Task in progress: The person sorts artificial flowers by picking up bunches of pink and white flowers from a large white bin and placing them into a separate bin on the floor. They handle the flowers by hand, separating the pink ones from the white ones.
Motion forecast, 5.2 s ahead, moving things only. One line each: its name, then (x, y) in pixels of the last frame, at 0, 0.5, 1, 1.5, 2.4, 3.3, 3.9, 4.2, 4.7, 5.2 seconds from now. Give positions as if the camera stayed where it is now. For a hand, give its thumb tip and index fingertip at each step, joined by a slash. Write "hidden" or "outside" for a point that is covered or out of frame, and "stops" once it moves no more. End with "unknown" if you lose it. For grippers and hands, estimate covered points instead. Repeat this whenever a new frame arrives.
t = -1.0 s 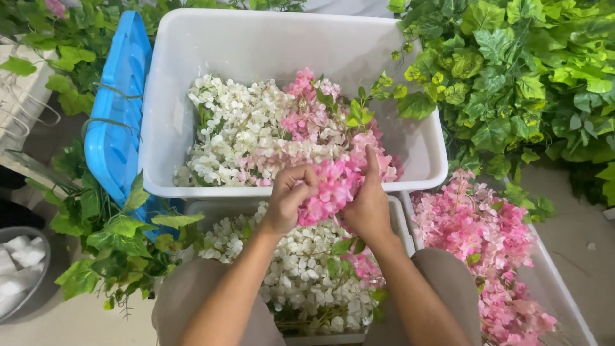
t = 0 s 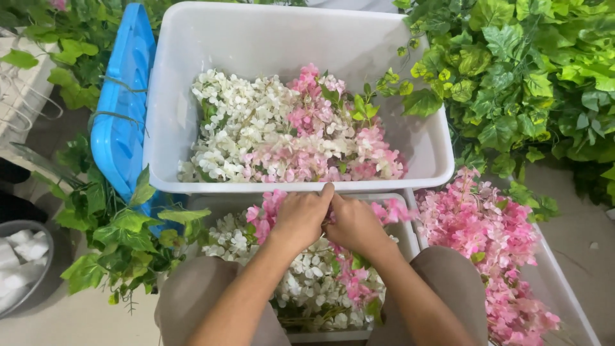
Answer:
bright pink flower bunch: (327, 219) (329, 211) (319, 195) (316, 182) (352, 183) (522, 247) (506, 245) (506, 245) hidden hidden
left hand: (316, 220)/(328, 197) (311, 203)/(329, 191) (303, 173)/(316, 161) (290, 181)/(302, 160) (335, 173)/(348, 163) (530, 225)/(557, 228) (473, 267)/(481, 241) (495, 257)/(502, 226) (491, 194)/(508, 158) (349, 168)/(340, 134)
right hand: (326, 225)/(331, 211) (322, 234)/(327, 199) (324, 215)/(318, 196) (334, 214)/(341, 194) (377, 213)/(381, 178) (525, 271)/(544, 267) (466, 267)/(492, 250) (479, 258)/(512, 242) (480, 198)/(507, 165) (346, 178)/(339, 148)

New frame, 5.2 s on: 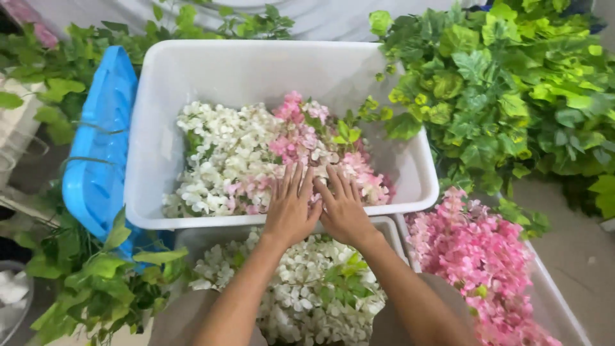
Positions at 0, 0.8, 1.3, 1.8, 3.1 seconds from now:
pale pink and white flower bunch: (317, 161) (307, 175) (312, 174) (311, 177) (308, 189)
left hand: (323, 202)/(312, 168) (289, 195)/(275, 177) (269, 183)/(265, 181) (307, 205)/(314, 168) (319, 235)/(298, 202)
right hand: (321, 211)/(313, 182) (320, 197)/(328, 175) (349, 185)/(350, 178) (316, 203)/(311, 191) (304, 213)/(306, 214)

